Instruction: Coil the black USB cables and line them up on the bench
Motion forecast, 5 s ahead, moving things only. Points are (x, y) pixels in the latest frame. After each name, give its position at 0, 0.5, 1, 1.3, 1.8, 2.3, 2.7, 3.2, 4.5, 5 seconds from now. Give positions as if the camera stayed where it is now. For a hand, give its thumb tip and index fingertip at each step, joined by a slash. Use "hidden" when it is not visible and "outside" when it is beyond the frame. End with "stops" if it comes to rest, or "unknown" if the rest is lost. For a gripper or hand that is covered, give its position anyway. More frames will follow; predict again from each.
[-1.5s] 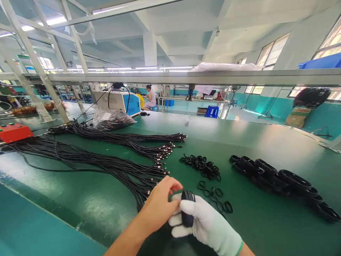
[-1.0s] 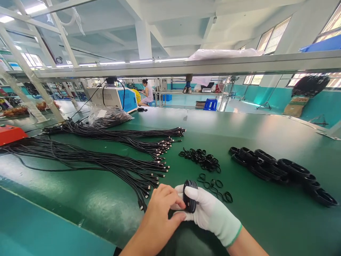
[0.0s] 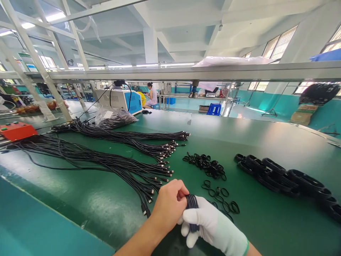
black USB cable: (192, 212) (197, 210) (228, 184) (221, 185) (215, 194) (211, 193) (200, 200) (194, 196) (202, 207) (199, 206)
small black elastic band: hidden hidden (202, 187) (198, 178) (195, 189) (197, 205) (199, 216) (193, 211) hidden hidden
left hand: (180, 199)/(186, 199) (185, 189)/(186, 186) (195, 187)/(198, 188) (200, 180)/(195, 183) (189, 185)/(185, 193) (181, 217)/(190, 206) (197, 223)/(202, 191) (187, 212)/(194, 204) (190, 194)/(203, 193) (190, 193)/(199, 192)
right hand: (182, 216)/(177, 210) (195, 201)/(183, 204) (224, 172)/(217, 172) (208, 176)/(210, 174) (214, 198)/(198, 188) (201, 203)/(196, 189) (195, 217)/(199, 181) (183, 210)/(186, 175) (202, 195)/(189, 201) (203, 199)/(189, 204)

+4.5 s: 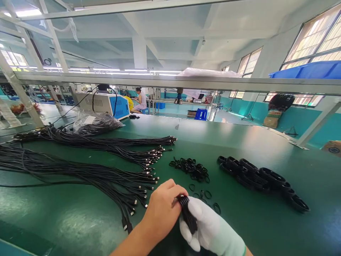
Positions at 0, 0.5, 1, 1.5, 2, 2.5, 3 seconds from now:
black USB cable: (187, 213) (184, 213) (185, 206) (185, 205) (179, 205) (177, 208) (175, 212)
left hand: (176, 200)/(188, 198) (175, 199)/(184, 198) (175, 195)/(184, 189) (169, 198)/(179, 188) (172, 198)/(175, 197) (173, 203)/(172, 205) (163, 202)/(175, 200)
right hand: (186, 200)/(174, 208) (187, 205)/(174, 212) (184, 189)/(173, 200) (181, 194)/(174, 199) (178, 213)/(170, 196) (176, 217)/(170, 201) (174, 226)/(166, 202)

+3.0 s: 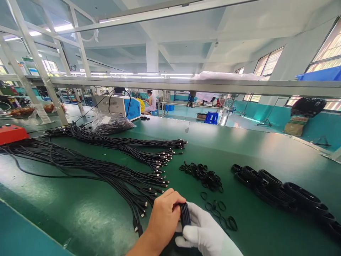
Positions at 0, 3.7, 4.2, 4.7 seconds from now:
black USB cable: (185, 219) hidden hidden (231, 170)
left hand: (172, 207)/(186, 206) (144, 183)/(147, 183) unknown

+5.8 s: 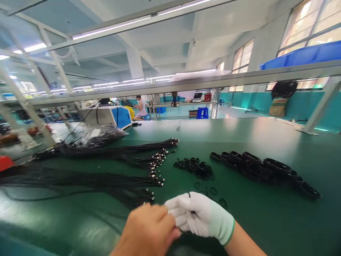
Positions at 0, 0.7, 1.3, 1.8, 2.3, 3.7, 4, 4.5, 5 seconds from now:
black USB cable: (191, 206) (186, 217) (179, 227) (188, 200) (179, 219) (183, 209) (188, 198) (178, 229) (181, 235)
left hand: (175, 213)/(167, 220) (165, 195)/(167, 205) (176, 213)/(170, 209) (161, 217)/(166, 220) (177, 208)/(174, 208) unknown
right hand: (182, 197)/(173, 207) (188, 204)/(183, 207) (181, 234)/(168, 234) (186, 187)/(183, 189) (180, 237)/(176, 224) (182, 194)/(172, 186) (186, 182)/(178, 176) (173, 227)/(166, 226) (180, 236)/(176, 230)

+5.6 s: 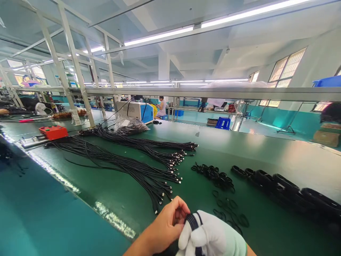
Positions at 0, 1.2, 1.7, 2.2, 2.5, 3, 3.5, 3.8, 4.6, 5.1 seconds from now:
black USB cable: (195, 229) (208, 238) (205, 230) (199, 219) (200, 216) (203, 218) (200, 221) (197, 222) (203, 212) (205, 218)
left hand: (189, 225)/(186, 215) (198, 229)/(209, 224) (197, 214)/(209, 222) (190, 207)/(200, 216) (190, 203)/(203, 207) (192, 205)/(194, 202) (189, 208)/(190, 201) (188, 211)/(189, 207) (191, 225)/(195, 217) (187, 207)/(190, 208)
right hand: (193, 238)/(181, 242) (201, 246)/(187, 243) unknown

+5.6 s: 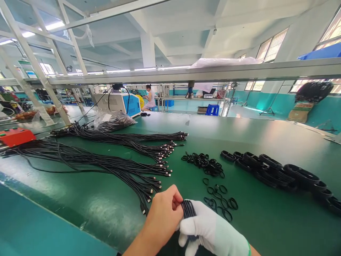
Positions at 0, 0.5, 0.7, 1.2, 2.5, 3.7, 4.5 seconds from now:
black USB cable: (189, 217) (195, 218) (193, 223) (189, 224) (219, 183) (222, 188) (200, 197)
small black elastic band: hidden hidden hidden hidden (189, 197) (199, 192) (183, 192)
left hand: (176, 206)/(181, 206) (178, 212)/(191, 216) (177, 215)/(193, 217) (176, 209)/(181, 206) (183, 193)/(189, 196) (200, 186)/(191, 192) (176, 213)/(188, 197)
right hand: (178, 229)/(171, 220) (192, 211)/(179, 220) (190, 220)/(174, 225) (179, 229)/(172, 226) (213, 174)/(207, 171) (228, 186)/(214, 179) (190, 210)/(185, 188)

